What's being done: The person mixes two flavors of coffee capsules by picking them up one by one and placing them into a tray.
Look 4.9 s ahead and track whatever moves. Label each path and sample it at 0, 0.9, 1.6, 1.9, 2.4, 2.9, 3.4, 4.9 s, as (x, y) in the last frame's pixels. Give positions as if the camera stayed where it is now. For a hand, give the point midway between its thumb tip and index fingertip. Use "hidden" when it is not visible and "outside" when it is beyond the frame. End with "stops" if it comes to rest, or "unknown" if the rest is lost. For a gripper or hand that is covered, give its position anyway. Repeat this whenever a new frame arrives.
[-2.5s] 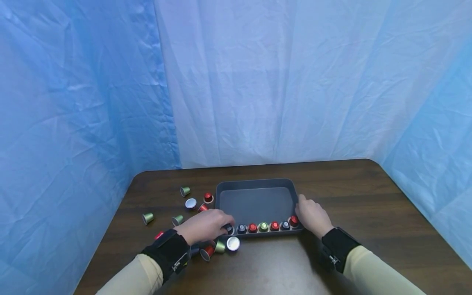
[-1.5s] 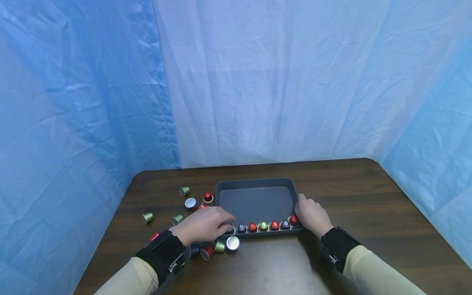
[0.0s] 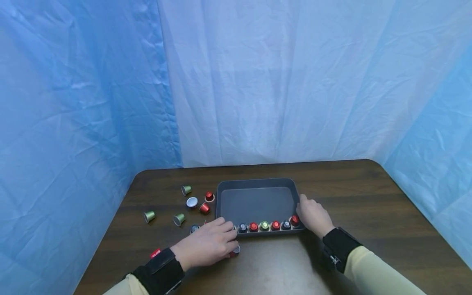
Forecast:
red coffee capsule with a silver lid: (234, 250) (234, 255) (230, 225) (226, 217) (226, 214) (226, 216) (227, 218) (229, 219)
left hand: (233, 251) (236, 252) (234, 222) (226, 219) (224, 218) (226, 219) (225, 221) (230, 220)

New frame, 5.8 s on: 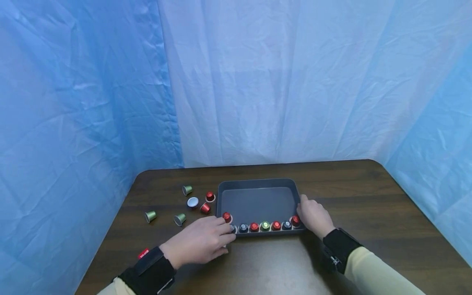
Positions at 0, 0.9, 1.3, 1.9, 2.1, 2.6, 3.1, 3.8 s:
green coffee capsule: hidden hidden hidden hidden hidden (228, 247) (229, 233) (229, 220)
left hand: (229, 246) (222, 252) (220, 256) (222, 260) (227, 261) (229, 250) (230, 235) (230, 222)

